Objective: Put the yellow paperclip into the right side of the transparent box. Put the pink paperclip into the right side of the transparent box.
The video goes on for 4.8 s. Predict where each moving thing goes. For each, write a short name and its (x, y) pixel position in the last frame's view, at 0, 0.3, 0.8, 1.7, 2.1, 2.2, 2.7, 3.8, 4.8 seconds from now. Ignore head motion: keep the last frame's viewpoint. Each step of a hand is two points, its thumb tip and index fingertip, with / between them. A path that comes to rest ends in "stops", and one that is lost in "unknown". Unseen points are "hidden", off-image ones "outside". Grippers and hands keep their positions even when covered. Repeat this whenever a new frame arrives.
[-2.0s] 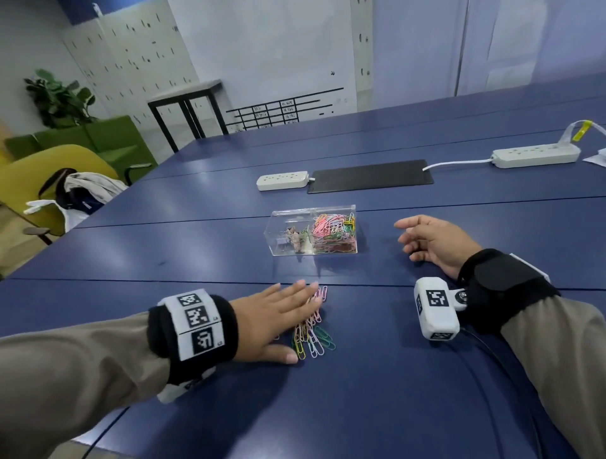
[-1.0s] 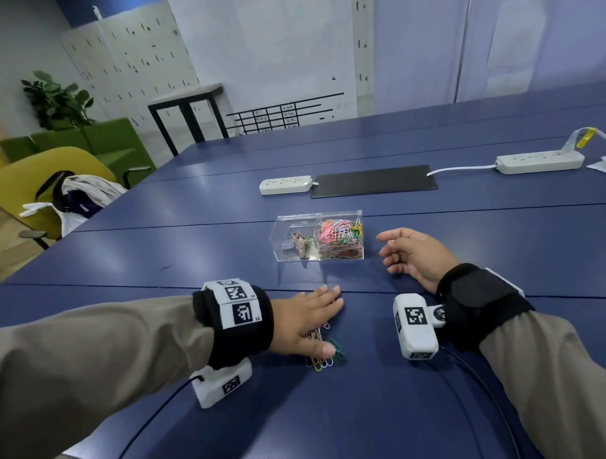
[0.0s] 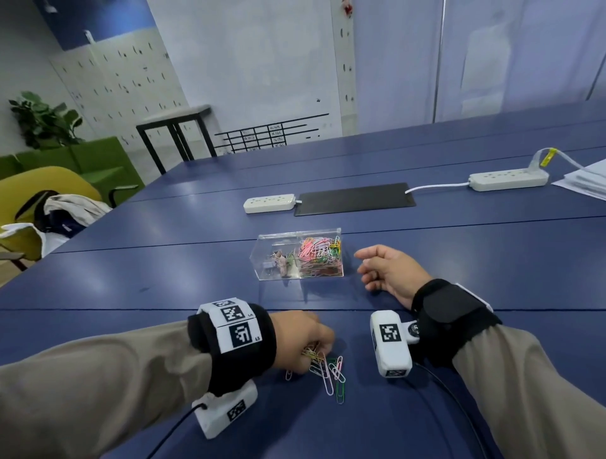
bunch of yellow paperclips: (312, 355) (318, 330) (329, 232) hidden hidden hidden hidden hidden hidden
bunch of pink and green paperclips: hidden (293, 359) (293, 359) (293, 359) (293, 359) (293, 359) (293, 359) (304, 349) hidden
left hand: (306, 359)/(321, 353) (308, 332)/(320, 334) (320, 237)/(327, 234) (338, 271)/(331, 242) (345, 270)/(338, 232) (343, 270)/(336, 234) (264, 360)/(279, 304) (302, 349)/(310, 348) (320, 274)/(322, 242)

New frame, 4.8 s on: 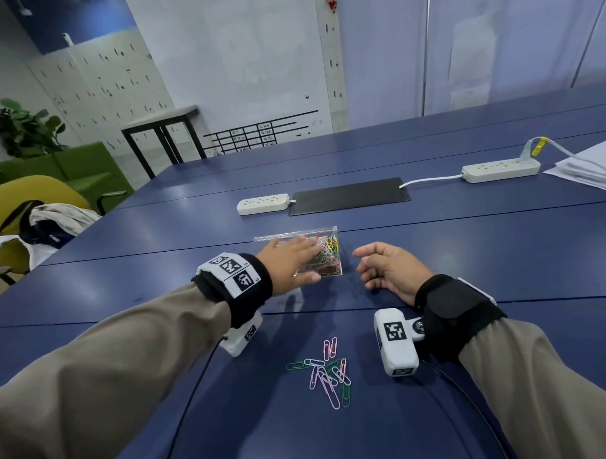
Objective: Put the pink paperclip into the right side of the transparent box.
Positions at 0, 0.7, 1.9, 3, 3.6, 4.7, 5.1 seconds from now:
bunch of small pink and green paperclips: (329, 351) (329, 351) (323, 353) (328, 357) (314, 246) hidden hidden
left hand: (319, 275)/(319, 242) (313, 368)/(333, 336) (314, 363)/(312, 346) (328, 357)/(325, 354) (316, 253)/(311, 255) (357, 373)/(330, 344) (342, 361)/(338, 349)

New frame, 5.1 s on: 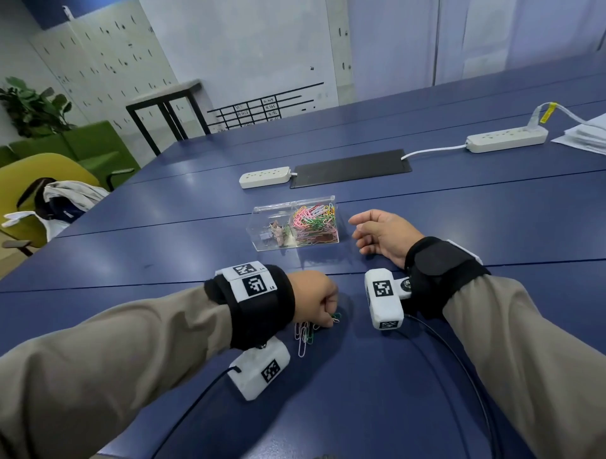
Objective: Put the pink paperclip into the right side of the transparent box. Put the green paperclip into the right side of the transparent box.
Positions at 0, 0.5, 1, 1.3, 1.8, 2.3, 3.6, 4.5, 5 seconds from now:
bunch of pink, white and green paperclips: (334, 318) (316, 205) hidden hidden hidden hidden hidden hidden hidden
large pink paperclip bunch: (303, 341) (303, 341) (303, 341) (303, 341) (313, 340) (304, 197) hidden hidden hidden
green paperclip: (312, 335) (312, 335) (312, 335) (312, 335) (312, 335) (312, 335) (301, 206) hidden hidden
left hand: (334, 318)/(331, 308) (313, 202)/(314, 195) (289, 307)/(304, 289) (292, 332)/(317, 315) (304, 336)/(303, 328) (300, 207)/(296, 206) (308, 205)/(308, 202) (335, 230)/(326, 185) (273, 218)/(272, 196)
right hand: (359, 230)/(352, 224) (360, 228)/(352, 220) (379, 219)/(372, 212) (459, 206)/(452, 202) (477, 208)/(470, 203) (471, 211)/(466, 205) (469, 219)/(465, 211) (358, 200)/(357, 204) (336, 216)/(340, 190)

